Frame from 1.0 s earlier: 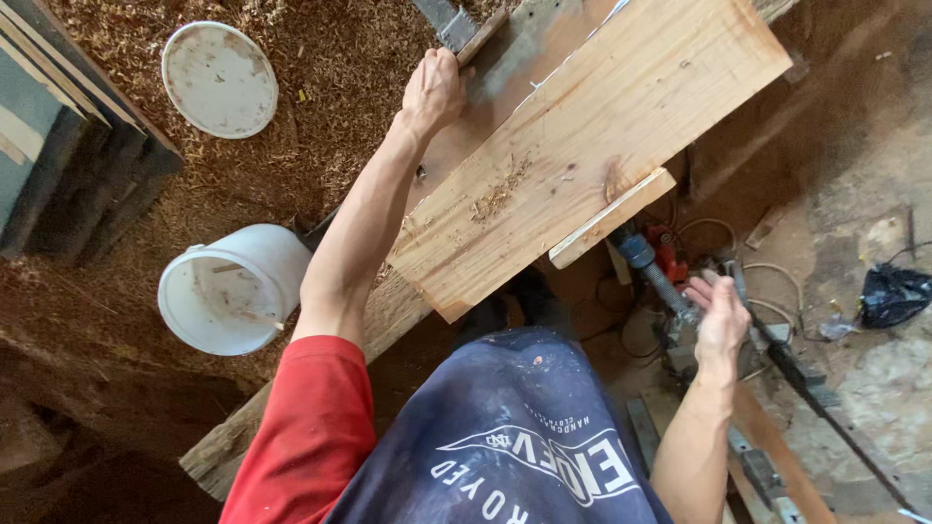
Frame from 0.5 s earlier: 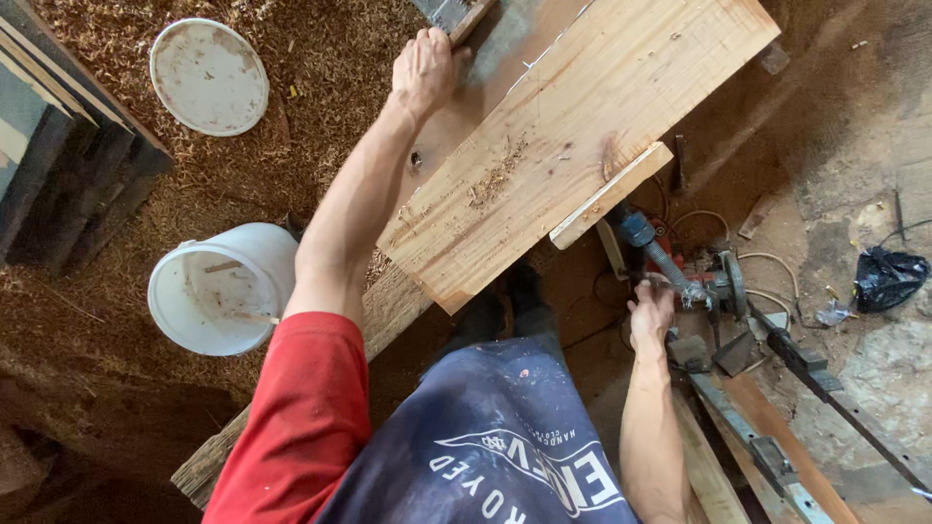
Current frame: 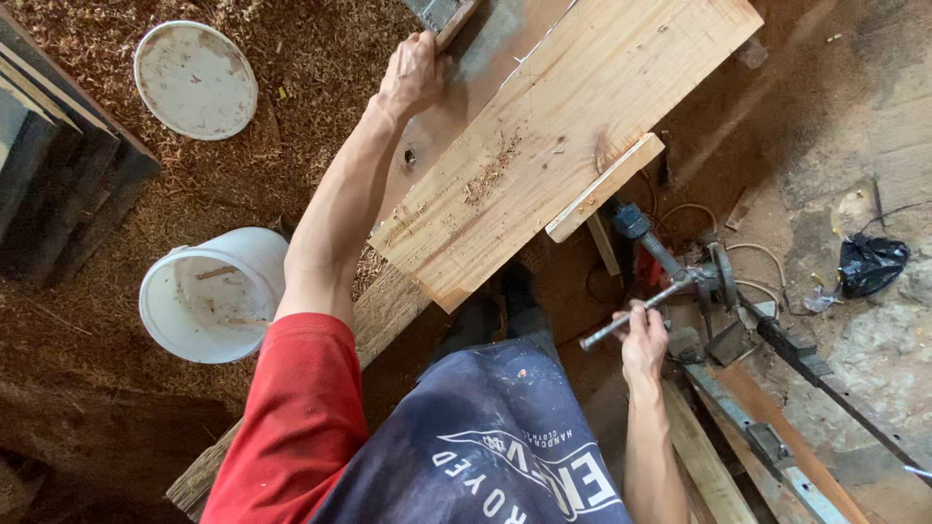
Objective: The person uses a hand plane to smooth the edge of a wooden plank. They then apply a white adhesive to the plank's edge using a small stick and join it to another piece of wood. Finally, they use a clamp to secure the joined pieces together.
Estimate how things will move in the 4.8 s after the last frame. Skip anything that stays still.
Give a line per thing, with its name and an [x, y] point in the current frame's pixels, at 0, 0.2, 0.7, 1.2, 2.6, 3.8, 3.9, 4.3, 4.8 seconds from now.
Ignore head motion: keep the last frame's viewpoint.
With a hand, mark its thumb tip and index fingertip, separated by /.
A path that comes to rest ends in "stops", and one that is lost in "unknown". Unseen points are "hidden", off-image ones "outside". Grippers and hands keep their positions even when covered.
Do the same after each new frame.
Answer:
metal clamp screw with rod handle: [641, 309] [649, 325] [728, 331] [716, 273] [668, 282] [699, 308] [701, 309] [766, 281] [716, 262]
left hand: [440, 53]/[430, 57] [442, 62]/[433, 66] [447, 79]/[434, 72] [394, 97]/[381, 92] [382, 229]/[391, 229] [382, 216]/[388, 223] [382, 217]/[389, 223] [386, 221]/[391, 226] [397, 227]/[396, 230]
right hand: [639, 309]/[635, 301] [653, 325]/[662, 313] [743, 337]/[727, 310] [734, 259]/[719, 264] [655, 261]/[652, 262] [680, 322]/[696, 304] [692, 311]/[692, 298] [776, 246]/[747, 265] [701, 241]/[700, 245]

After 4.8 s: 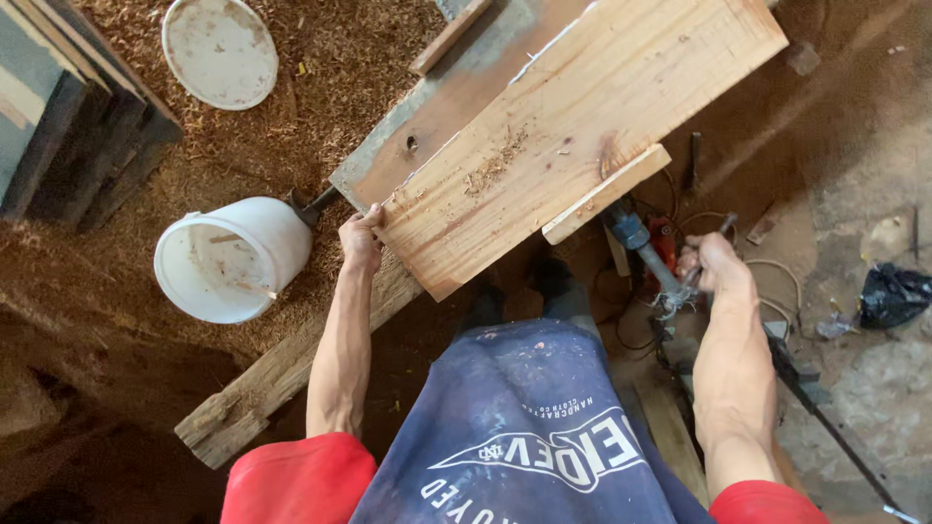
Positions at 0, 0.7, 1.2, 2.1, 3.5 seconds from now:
metal clamp screw with rod handle: [702, 259] [715, 244] [698, 259] [646, 298] [680, 299]
left hand: [375, 203]/[377, 206] [394, 196]/[357, 199] [581, 228]/[585, 179] [570, 241]/[577, 191] [391, 201]/[391, 199]
right hand: [690, 236]/[688, 240] [698, 226]/[734, 205] [694, 210]/[702, 212] [620, 287]/[604, 304] [571, 311]/[615, 292]

